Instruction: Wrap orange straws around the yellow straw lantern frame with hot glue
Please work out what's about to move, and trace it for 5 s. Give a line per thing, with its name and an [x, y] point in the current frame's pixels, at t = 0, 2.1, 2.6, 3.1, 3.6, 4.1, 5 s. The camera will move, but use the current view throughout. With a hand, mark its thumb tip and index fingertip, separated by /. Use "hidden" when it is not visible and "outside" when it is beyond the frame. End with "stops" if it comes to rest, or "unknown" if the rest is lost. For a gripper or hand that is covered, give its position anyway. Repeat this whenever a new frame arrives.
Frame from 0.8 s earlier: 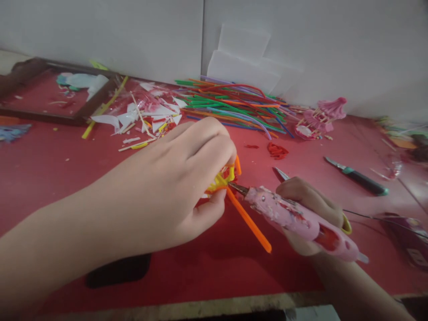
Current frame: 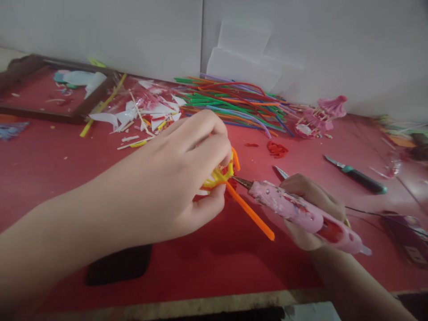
pink hot glue gun: [301, 214] hidden hidden [303, 207] [266, 176] [264, 181] [264, 181]
orange straw: [239, 201] [238, 217] [239, 218] [239, 218] [239, 215] [239, 217] [242, 201]
left hand: [216, 175]/[220, 172] [215, 189]/[235, 169] [215, 189]/[234, 168] [215, 190]/[235, 172] [216, 186]/[223, 182] [217, 191]/[222, 192] [218, 194]/[234, 199]

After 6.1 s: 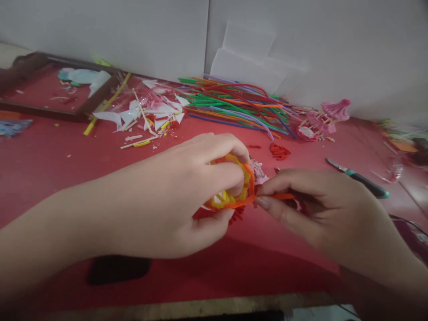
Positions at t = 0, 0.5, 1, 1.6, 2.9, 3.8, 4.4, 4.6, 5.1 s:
yellow straw lantern frame: [227, 184] [227, 184] [227, 187] [228, 188] [221, 174] [222, 179] [224, 179] stops
orange straw: [247, 201] [246, 202] [244, 201] [247, 197] [233, 199] [233, 192] [240, 187] stops
left hand: [224, 204]/[239, 206] [227, 203]/[238, 208] [230, 204]/[233, 211] [227, 205]/[223, 214] [175, 102]/[185, 102] [222, 194]/[229, 187] [226, 189]/[228, 194] [225, 188]/[225, 195] [225, 187]/[229, 194]
right hand: [262, 198]/[254, 203] [260, 200]/[252, 203] [253, 193]/[253, 195] [256, 190]/[258, 188] [248, 188]/[244, 183] [241, 195]/[236, 199] [249, 194]/[250, 201] [249, 196]/[252, 206] [245, 210]/[251, 224]

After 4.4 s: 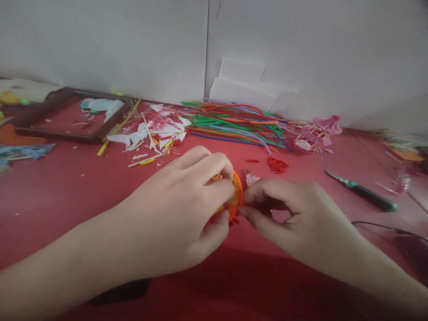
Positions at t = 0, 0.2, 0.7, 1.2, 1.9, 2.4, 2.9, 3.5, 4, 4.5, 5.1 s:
right hand: [246, 210]/[247, 218] [246, 212]/[249, 223] [242, 226]/[248, 241] [232, 232]/[242, 244] [231, 216]/[251, 227] [255, 222]/[257, 233] [260, 202]/[251, 199] [242, 224]/[248, 221] [256, 215]/[250, 225] [257, 207]/[250, 212] [248, 207]/[245, 206]

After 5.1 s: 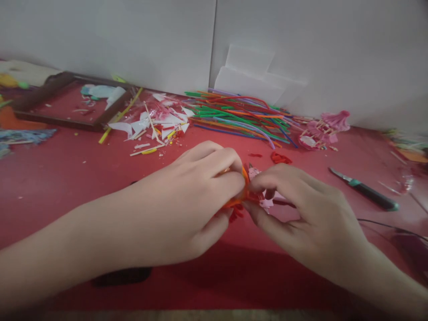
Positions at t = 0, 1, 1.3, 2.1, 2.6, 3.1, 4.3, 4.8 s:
yellow straw lantern frame: [231, 185] [230, 171] [229, 171] [227, 176] [224, 182] stops
orange straw: [244, 196] [237, 193] [236, 193] [246, 170] [242, 169] [241, 188] stops
left hand: [224, 204]/[231, 207] [221, 179]/[225, 192] [217, 177]/[226, 194] [227, 186]/[234, 194] [236, 190]/[235, 184] [228, 188]/[226, 193] stops
right hand: [252, 199]/[248, 197] [248, 196]/[240, 193] [248, 197]/[239, 197] [247, 195]/[238, 192] [251, 191]/[236, 193] [248, 198]/[247, 196] [250, 200]/[255, 210] [252, 203]/[258, 203]

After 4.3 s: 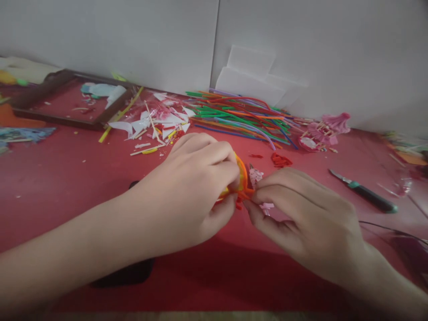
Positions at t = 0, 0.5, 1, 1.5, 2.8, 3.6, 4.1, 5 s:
pink hot glue gun: [257, 179] [257, 179] [266, 193] [331, 232] [307, 239] [265, 186] [266, 181] [266, 181]
right hand: [252, 201]/[257, 211] [254, 204]/[260, 204] [281, 199]/[272, 189] [302, 220]/[295, 214] [298, 217]/[292, 219] [281, 196]/[271, 181] [250, 213]/[255, 207] [254, 199]/[250, 196]

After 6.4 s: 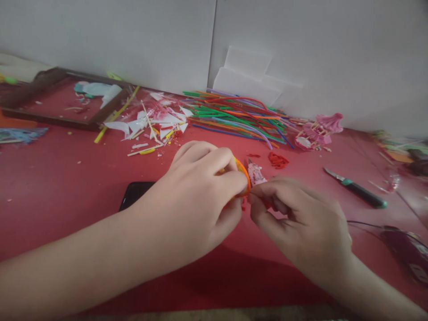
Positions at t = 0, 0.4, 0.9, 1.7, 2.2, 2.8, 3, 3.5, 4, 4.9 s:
yellow straw lantern frame: [234, 180] [232, 188] [217, 179] [211, 190] [210, 186] [213, 184] [213, 183] [212, 186] [214, 184] [210, 200]
orange straw: [248, 187] [245, 188] [236, 199] [229, 213] [232, 206] [235, 199] [236, 199] [236, 199] [238, 200] [236, 220]
left hand: [234, 193]/[235, 201] [242, 192]/[236, 186] [181, 140]/[194, 140] [225, 226]/[198, 156] [223, 220]/[199, 155] [219, 212]/[199, 156] [222, 213]/[199, 156] [219, 206]/[200, 161] [227, 231]/[197, 157] [236, 161]/[239, 170]
right hand: [258, 199]/[254, 205] [256, 195]/[252, 203] [252, 183]/[249, 188] [248, 188]/[243, 194] [247, 187]/[240, 192] [247, 197]/[242, 203] [246, 198]/[243, 205] [249, 197]/[244, 204] [250, 196]/[244, 200] [244, 182]/[241, 185]

